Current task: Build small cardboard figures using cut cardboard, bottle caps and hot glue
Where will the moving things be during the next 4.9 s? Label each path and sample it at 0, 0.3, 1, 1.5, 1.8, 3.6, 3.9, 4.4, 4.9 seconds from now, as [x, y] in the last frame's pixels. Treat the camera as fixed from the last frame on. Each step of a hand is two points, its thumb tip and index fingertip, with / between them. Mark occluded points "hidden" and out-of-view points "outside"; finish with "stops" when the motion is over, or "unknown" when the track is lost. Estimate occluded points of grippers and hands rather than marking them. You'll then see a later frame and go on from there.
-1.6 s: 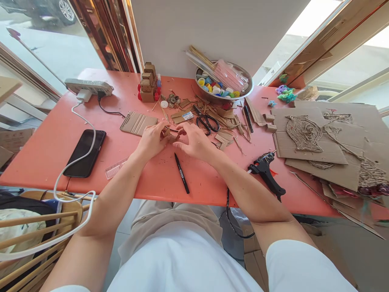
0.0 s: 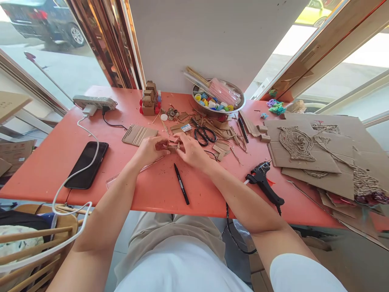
small cardboard assembly: [173, 146] [173, 147] [170, 144] [163, 131] [160, 129] [173, 145] [176, 143] [170, 143] [162, 142]
black-handled scissors: [202, 132] [202, 133] [201, 134] [186, 133] [184, 140] [186, 137] [193, 134] [187, 138] [182, 150]
left hand: [167, 152]/[168, 147] [166, 155]/[170, 138] [162, 145]/[163, 147] [155, 133]/[155, 137] [154, 131]/[155, 133] [170, 144]/[169, 146] [173, 144]/[171, 133] [173, 145]/[170, 138] [158, 142]/[164, 134]
right hand: [175, 150]/[168, 139] [181, 142]/[180, 128] [203, 142]/[203, 132] [176, 145]/[184, 144] [171, 150]/[181, 151] [178, 144]/[183, 143] [176, 141]/[188, 139] [174, 142]/[184, 144] [178, 153]/[183, 147]

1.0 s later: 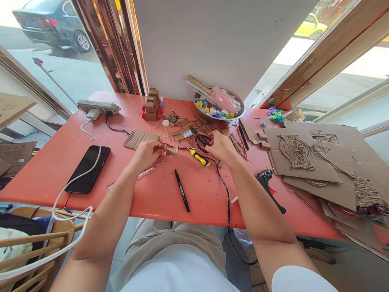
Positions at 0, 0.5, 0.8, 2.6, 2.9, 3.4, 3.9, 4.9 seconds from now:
small cardboard assembly: [171, 149] [164, 137] [161, 134] [174, 151] [177, 148] [171, 149] [163, 147] [164, 145]
black-handled scissors: [202, 140] [187, 139] [185, 146] [187, 143] [194, 140] [188, 144] [183, 155] [195, 142]
left hand: [163, 150]/[164, 152] [156, 138]/[157, 142] [155, 136]/[156, 138] [171, 149]/[170, 151] [174, 149]/[172, 138] [174, 150]/[171, 143] [159, 147]/[165, 139] [165, 148]/[166, 140]
right hand: [204, 147]/[204, 138] [178, 150]/[185, 150] [172, 156]/[182, 157] [179, 150]/[184, 149] [177, 147]/[189, 145] [175, 148]/[185, 149] [179, 158]/[184, 152] [195, 147]/[198, 143]

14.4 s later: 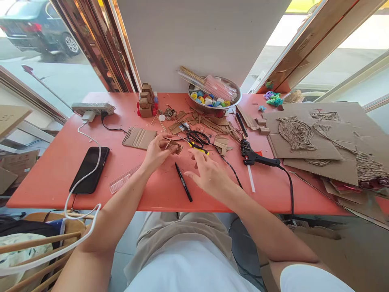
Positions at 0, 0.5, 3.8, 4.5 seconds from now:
thin wooden stick: [163, 127] [163, 127] hidden [181, 116]
left hand: [181, 147]/[172, 139] [177, 149]/[171, 139] [147, 147]/[144, 150] [171, 157]/[175, 142]
right hand: [185, 168]/[182, 151] [177, 150]/[176, 146] unknown

